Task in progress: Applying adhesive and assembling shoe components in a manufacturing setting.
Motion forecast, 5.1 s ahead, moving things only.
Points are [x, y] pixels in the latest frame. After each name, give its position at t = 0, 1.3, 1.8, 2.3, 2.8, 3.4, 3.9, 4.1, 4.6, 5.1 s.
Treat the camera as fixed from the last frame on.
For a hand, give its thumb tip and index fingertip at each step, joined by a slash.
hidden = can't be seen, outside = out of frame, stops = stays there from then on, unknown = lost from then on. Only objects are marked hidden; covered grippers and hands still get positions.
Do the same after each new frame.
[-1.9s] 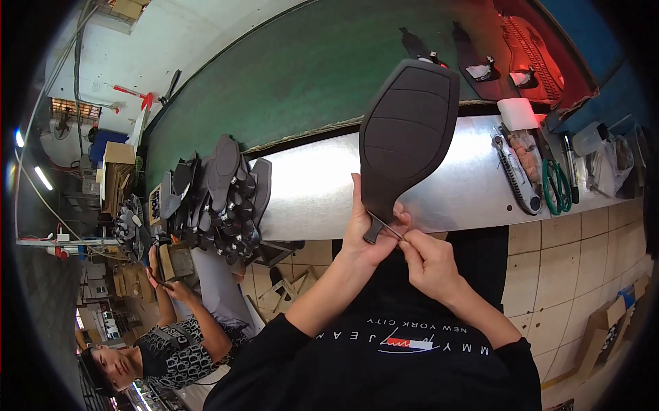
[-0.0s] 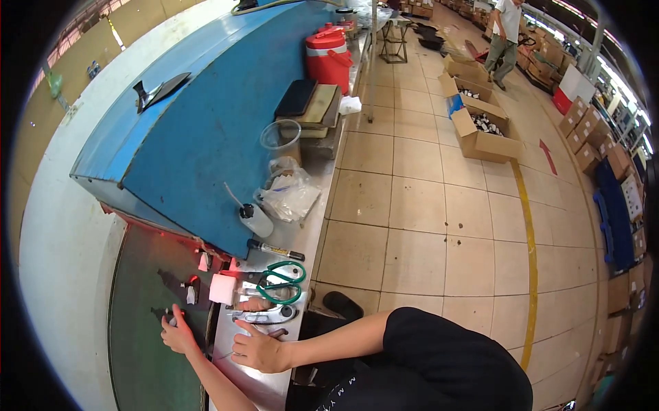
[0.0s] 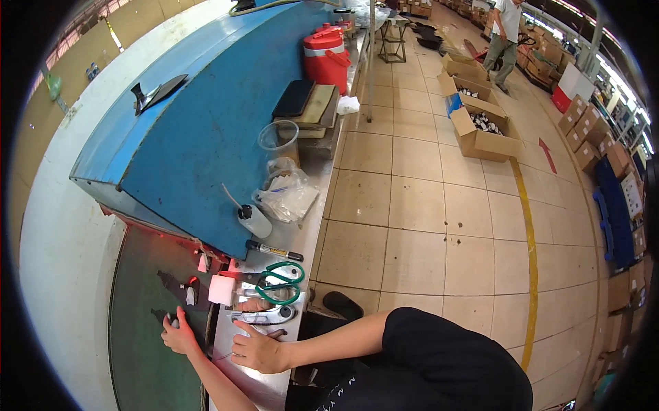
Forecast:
black shoe sole: [165, 317] [247, 375] [279, 399] [282, 406] [282, 407] [281, 409] [282, 408] [283, 409] [278, 400] [280, 397]
black heel with white patch: [173, 322] [269, 410] outside outside outside outside outside outside outside outside
left hand: [175, 310]/[164, 320] outside/[252, 401] outside/[267, 408] outside outside outside outside outside outside/[268, 401] outside/[269, 399]
right hand: [247, 360]/[240, 357] [265, 374]/[248, 365] [297, 406]/[269, 394] [301, 410]/[272, 402] [300, 410]/[273, 403] outside/[271, 407] outside/[274, 410] outside/[272, 410] [292, 404]/[284, 403] [297, 405]/[288, 406]

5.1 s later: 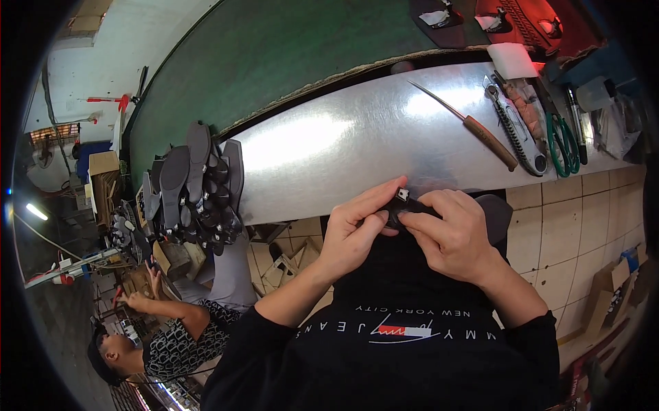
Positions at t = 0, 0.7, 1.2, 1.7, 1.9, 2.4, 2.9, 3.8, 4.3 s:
wooden-handled awl: [470, 123] [470, 123] [470, 123] [470, 123] [470, 123] [470, 123] [468, 134] [406, 198] [398, 218]
black shoe sole: [448, 214] [439, 218] [442, 224] [436, 230] [436, 231] [407, 245] [332, 122] [400, 125] [444, 158]
black heel with white patch: [398, 208] [389, 202] [384, 221] [378, 226] [379, 228] [371, 252] [303, 191] [357, 208] [359, 202]
left hand: [382, 214]/[401, 183] [382, 211]/[397, 181] [378, 208]/[393, 191] [384, 218]/[394, 211] [390, 218]/[394, 218] [385, 250]/[390, 241] [293, 175]/[303, 156] [353, 167]/[372, 176] [314, 166]/[364, 182]
right hand: [418, 227]/[414, 218] [407, 233]/[410, 220] [417, 229]/[420, 211] [408, 233]/[414, 216] [406, 234]/[409, 216] [405, 259]/[418, 250] [477, 128]/[471, 110] [408, 207]/[393, 184] [397, 221]/[384, 195]

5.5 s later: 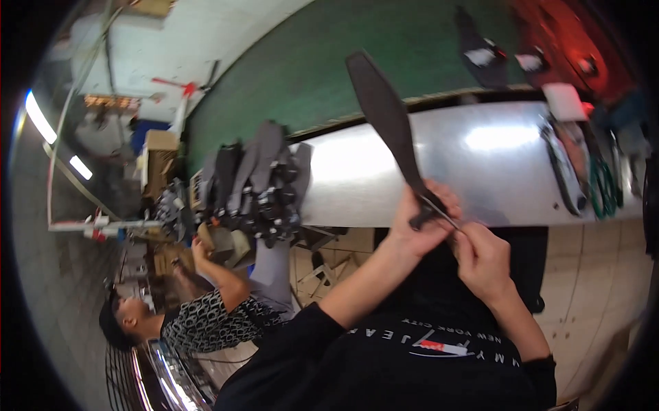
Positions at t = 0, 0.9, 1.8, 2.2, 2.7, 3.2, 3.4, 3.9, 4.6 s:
wooden-handled awl: [463, 233] [496, 165] [519, 153] stops
black shoe sole: [389, 123] [244, 115] hidden hidden hidden hidden hidden [237, 169] [237, 169]
black heel with white patch: [422, 214] [265, 188] hidden hidden hidden hidden hidden hidden hidden
black shoe sole: [479, 51] [479, 51] [479, 51] [479, 51] [472, 38] [450, 44] [444, 26] [496, 192] [477, 229]
black heel with white patch: [482, 57] [482, 57] [482, 57] [480, 47] [479, 27] [447, 25] [446, 0] [453, 199] [435, 205]
left hand: [407, 169]/[416, 194] [223, 163]/[244, 162] [233, 115]/[233, 109] [444, 48]/[441, 27] [442, 30]/[424, 32] [428, 32]/[416, 24] [409, 25]/[400, 20] [443, 208]/[449, 194] [429, 213]/[435, 188]
right hand: [454, 235]/[456, 234] [505, 187]/[495, 160] [479, 172]/[475, 147] [470, 172]/[472, 151] [472, 172]/[474, 156] [469, 170]/[471, 158] [486, 179]/[484, 166] [508, 163]/[498, 148] [469, 247]/[475, 203]

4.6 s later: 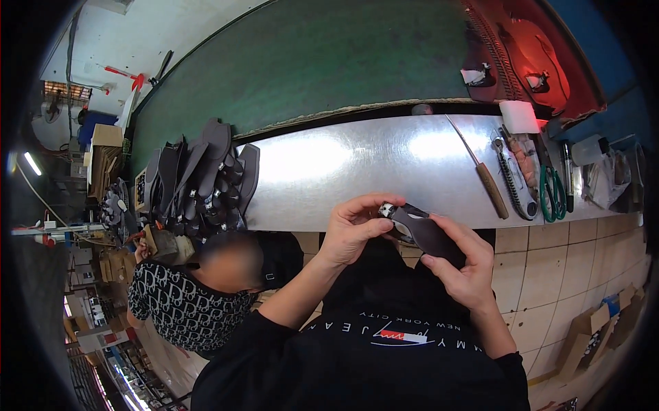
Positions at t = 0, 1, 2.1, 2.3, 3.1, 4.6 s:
black shoe sole: [438, 241] [429, 246] [438, 259] [437, 259] [442, 244] [433, 249]
black heel with white patch: [398, 219] [392, 229] [401, 242] [399, 241] [410, 232] [392, 242]
left hand: [390, 225]/[397, 200] [383, 237]/[390, 214] [379, 247]/[396, 230] [379, 249]/[397, 231] [388, 222]/[408, 211] [386, 209]/[406, 205]
right hand: [428, 257]/[437, 217] [425, 260]/[429, 227] [424, 265]/[429, 237] [418, 264]/[424, 235] [422, 252]/[417, 239] [418, 248]/[429, 241]

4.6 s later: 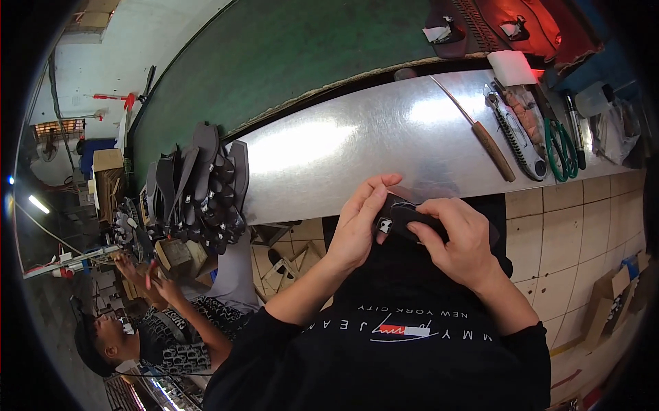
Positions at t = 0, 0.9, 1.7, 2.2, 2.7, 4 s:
wooden-handled awl: [478, 128] [478, 128] [470, 122] [398, 219] [406, 205] [390, 230]
black shoe sole: [432, 223] [436, 229] [362, 134] [414, 128] [424, 144] [370, 86]
black heel with white patch: [386, 220] [385, 227] [295, 198] [352, 202] [357, 212] [332, 201]
left hand: [377, 185]/[400, 178] [396, 217]/[399, 210] [293, 177]/[304, 167] [344, 171]/[365, 169] [351, 172]/[367, 183] [289, 154]/[323, 167]
right hand: [418, 224]/[427, 214] [409, 224]/[423, 220] [470, 123]/[468, 105] [403, 222]/[393, 180] [407, 212]/[394, 194] [390, 242]/[386, 237]

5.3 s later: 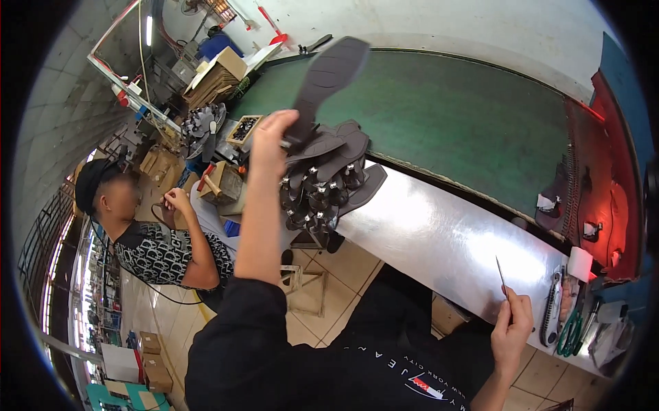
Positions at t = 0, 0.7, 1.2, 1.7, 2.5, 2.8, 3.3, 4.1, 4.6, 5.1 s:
wooden-handled awl: [507, 291] [536, 284] [537, 294] stops
black shoe sole: [324, 82] [305, 138] [305, 138] [305, 138] [305, 138] [305, 138] [305, 138] [305, 138] [305, 138] hidden
black shoe sole: [553, 198] [553, 198] [556, 198] [581, 214] [484, 311] [480, 313] [480, 317] [478, 316] [481, 317] [570, 354]
black heel with white patch: [549, 204] [549, 204] [563, 184] [578, 194] [456, 286] [458, 285] [458, 290] [456, 288] [456, 286] [467, 272]
left hand: [295, 116]/[299, 114] [503, 177]/[499, 154] [554, 194]/[551, 183] [562, 208]/[566, 191] [446, 289]/[459, 272] [448, 292]/[460, 275] [449, 293]/[463, 278] [447, 291]/[460, 279] [447, 289]/[460, 276] [444, 276]/[455, 261]
right hand: [510, 306]/[510, 292] [532, 291]/[537, 278] [524, 295]/[538, 277] [548, 310]/[557, 292] [470, 327]/[495, 293] [471, 328]/[488, 302] [471, 330]/[486, 302] [466, 329]/[485, 302] [468, 330]/[488, 303] [551, 354]/[585, 345]

